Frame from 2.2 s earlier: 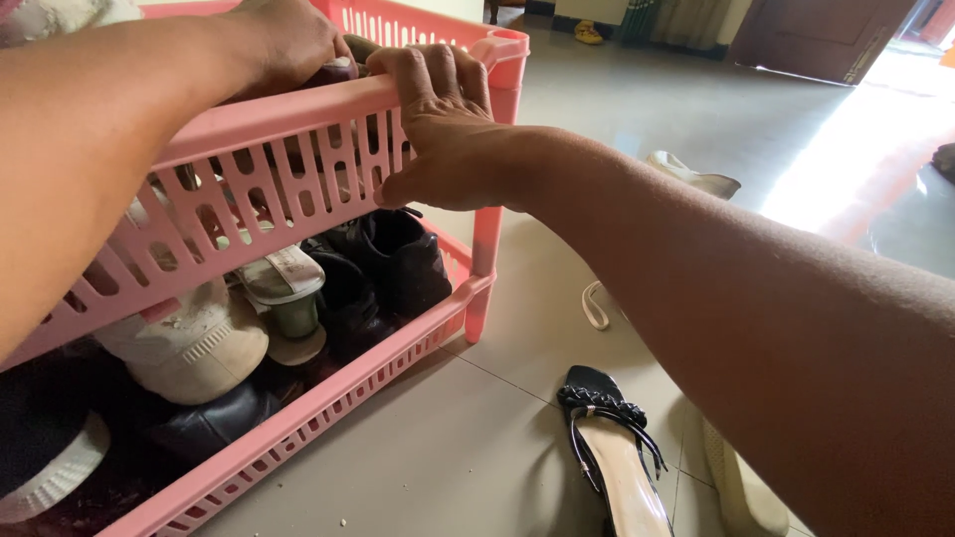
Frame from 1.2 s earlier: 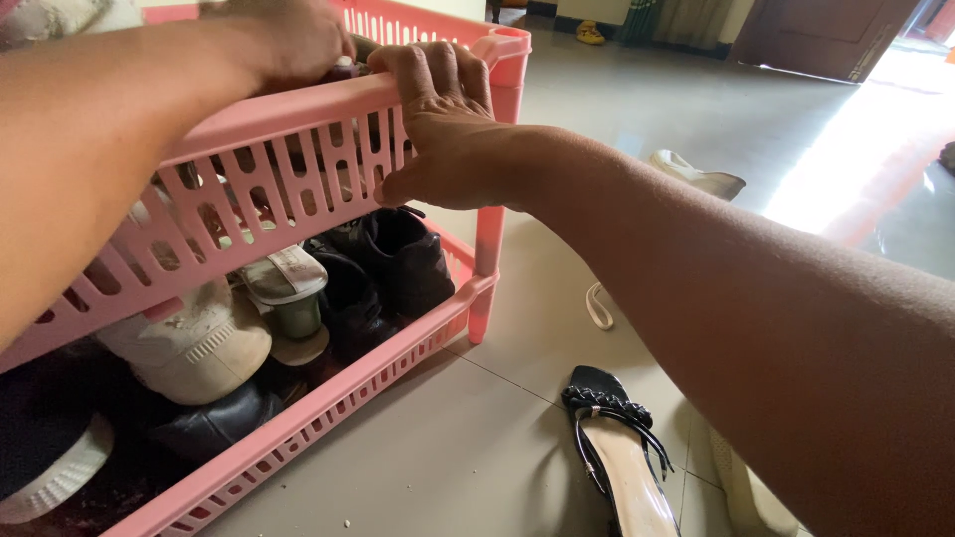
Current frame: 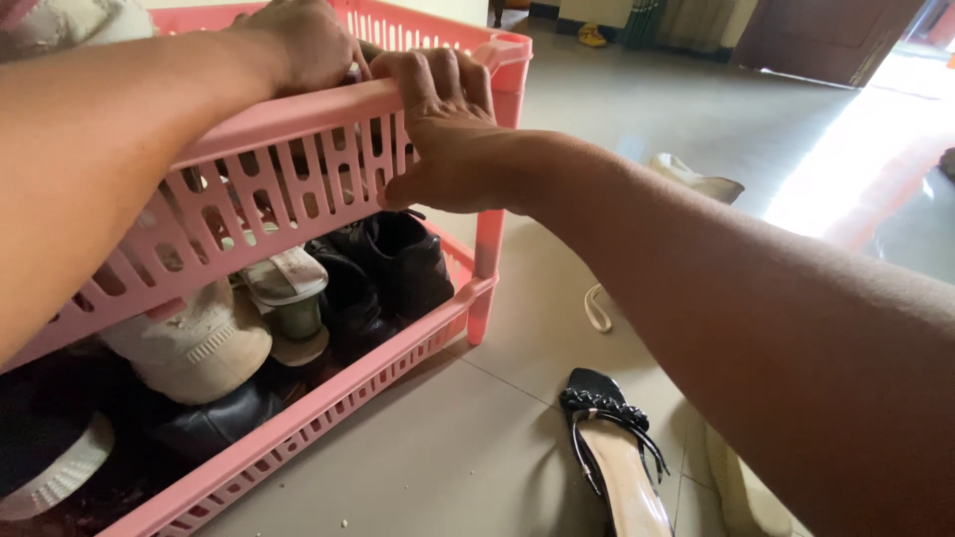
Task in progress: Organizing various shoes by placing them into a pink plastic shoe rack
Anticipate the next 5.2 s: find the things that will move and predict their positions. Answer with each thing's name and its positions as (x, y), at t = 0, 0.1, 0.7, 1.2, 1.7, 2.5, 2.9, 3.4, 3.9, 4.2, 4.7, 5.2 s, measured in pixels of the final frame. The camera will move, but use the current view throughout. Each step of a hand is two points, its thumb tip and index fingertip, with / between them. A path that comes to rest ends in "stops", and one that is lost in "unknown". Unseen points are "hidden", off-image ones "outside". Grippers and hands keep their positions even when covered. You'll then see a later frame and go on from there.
left hand: (347, 53)/(356, 70) (351, 53)/(353, 75) (347, 69)/(364, 78) (355, 72)/(367, 78) (353, 65)/(367, 77) (346, 60)/(366, 73) (351, 59)/(362, 77) (346, 58)/(363, 80) (357, 69)/(373, 71) (354, 63)/(354, 68) (349, 57)/(349, 67) (346, 55)/(351, 63)

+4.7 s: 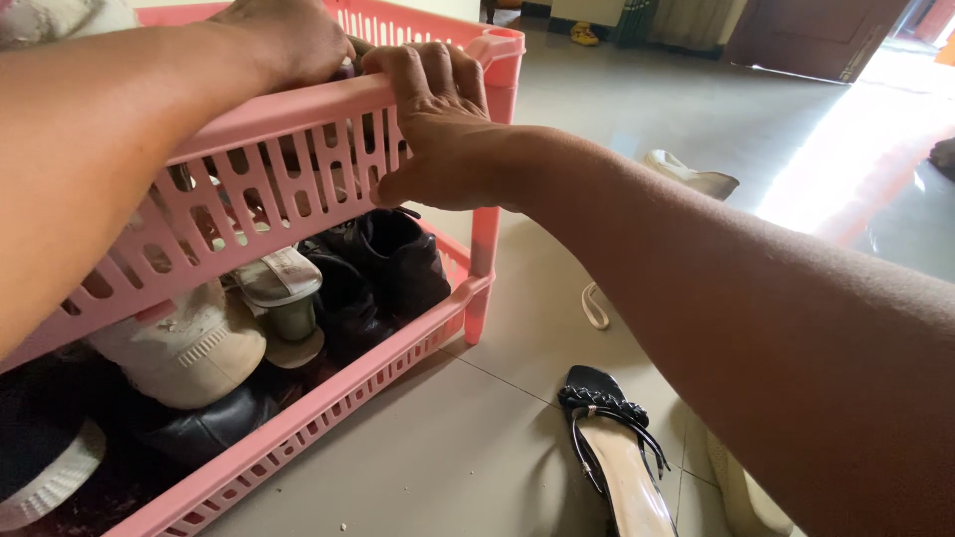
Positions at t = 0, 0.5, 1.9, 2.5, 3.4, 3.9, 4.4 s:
left hand: (340, 56)/(340, 66) (336, 53)/(342, 61) (334, 63)/(331, 67) (333, 67)/(333, 64) (367, 55)/(364, 107) (347, 125)/(322, 111) (280, 103)/(269, 105)
right hand: (388, 202)/(363, 61) (389, 202)/(366, 64) (389, 201)/(365, 63) (390, 203)/(368, 59) (393, 202)/(373, 59) (418, 203)/(416, 41) (315, 234)/(285, 83)

